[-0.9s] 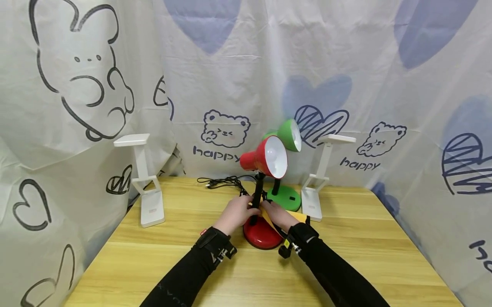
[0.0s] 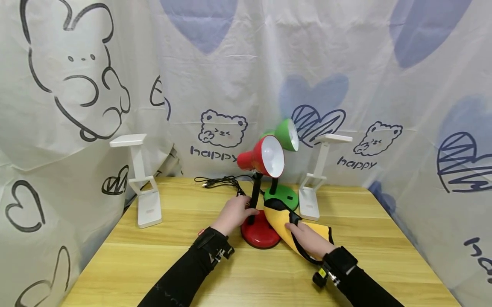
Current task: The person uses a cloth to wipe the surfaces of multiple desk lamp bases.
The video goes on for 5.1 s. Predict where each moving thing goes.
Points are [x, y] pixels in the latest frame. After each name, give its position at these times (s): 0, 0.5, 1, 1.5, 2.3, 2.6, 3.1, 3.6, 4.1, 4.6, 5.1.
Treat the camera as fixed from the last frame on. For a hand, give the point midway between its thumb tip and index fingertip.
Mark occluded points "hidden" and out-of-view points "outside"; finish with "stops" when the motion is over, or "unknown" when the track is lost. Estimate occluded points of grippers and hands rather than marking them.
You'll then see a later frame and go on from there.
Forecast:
yellow cloth with black edge: [292, 229] [289, 225] [286, 224] [290, 234] [293, 225] [298, 232] [293, 240] [278, 235] [273, 233] [289, 234] [294, 233]
right hand: [290, 232] [270, 230] [255, 221] [264, 246] [278, 235] [280, 243] [276, 267] [246, 250] [241, 248] [279, 247] [281, 244]

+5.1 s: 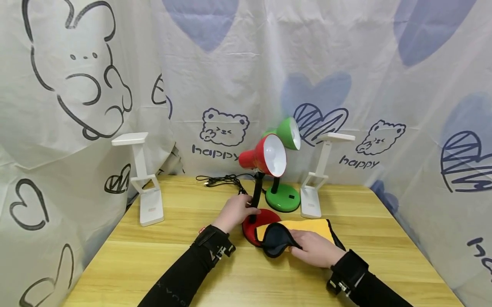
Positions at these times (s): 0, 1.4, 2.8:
yellow cloth with black edge: [295, 232] [271, 237] [281, 222]
right hand: [282, 243] [244, 249] [270, 205]

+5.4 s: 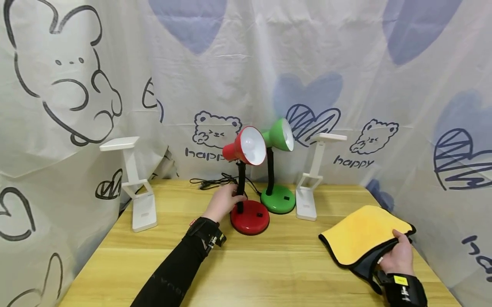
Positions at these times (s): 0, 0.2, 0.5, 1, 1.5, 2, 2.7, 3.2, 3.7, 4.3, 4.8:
red desk lamp: [241, 175] [239, 172] [235, 167] [230, 162] stops
white folding desk lamp: [135, 182] [135, 182] [135, 182] [135, 182] [135, 182] [135, 182] [135, 182] [135, 182] [142, 183] [165, 185] [185, 189]
left hand: [242, 196] [240, 192] [235, 186] [229, 180] [227, 180] [204, 187] [134, 181] [130, 183] [137, 188] [161, 187] [182, 191]

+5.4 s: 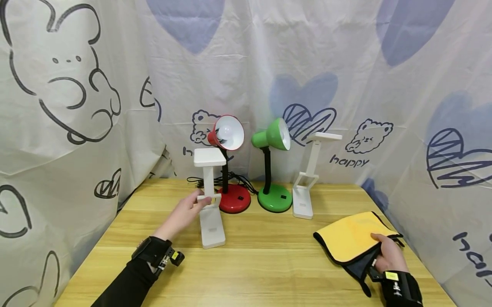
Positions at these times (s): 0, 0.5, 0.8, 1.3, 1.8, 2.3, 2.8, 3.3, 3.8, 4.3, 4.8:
yellow cloth with black edge: [355, 240] [355, 241] [355, 241] [354, 239] [335, 231] [314, 221] [292, 243] [271, 248] [267, 230] [268, 236] [270, 256]
white folding desk lamp: [209, 196] [226, 203] [245, 206] [262, 206] stops
left hand: [208, 199] [225, 205] [243, 209] [261, 204] [265, 208] stops

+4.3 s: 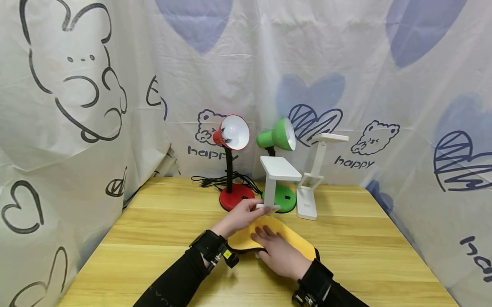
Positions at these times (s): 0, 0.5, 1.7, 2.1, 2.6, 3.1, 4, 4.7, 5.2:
yellow cloth with black edge: [272, 236] [274, 256] [271, 236] [275, 257] [273, 247] [270, 229] [274, 257] [270, 234] [270, 230]
right hand: [252, 244] [257, 265] [252, 243] [258, 265] [254, 254] [252, 233] [256, 265] [251, 239] [252, 233]

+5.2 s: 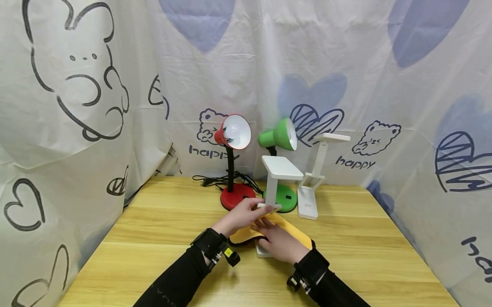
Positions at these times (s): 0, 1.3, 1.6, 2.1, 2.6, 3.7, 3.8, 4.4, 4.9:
yellow cloth with black edge: [271, 229] [273, 243] [271, 233] [271, 230] [275, 251] [271, 232] [271, 229] [272, 236] [282, 259]
right hand: [252, 233] [255, 249] [252, 237] [253, 235] [258, 259] [254, 238] [254, 232] [255, 242] [267, 263]

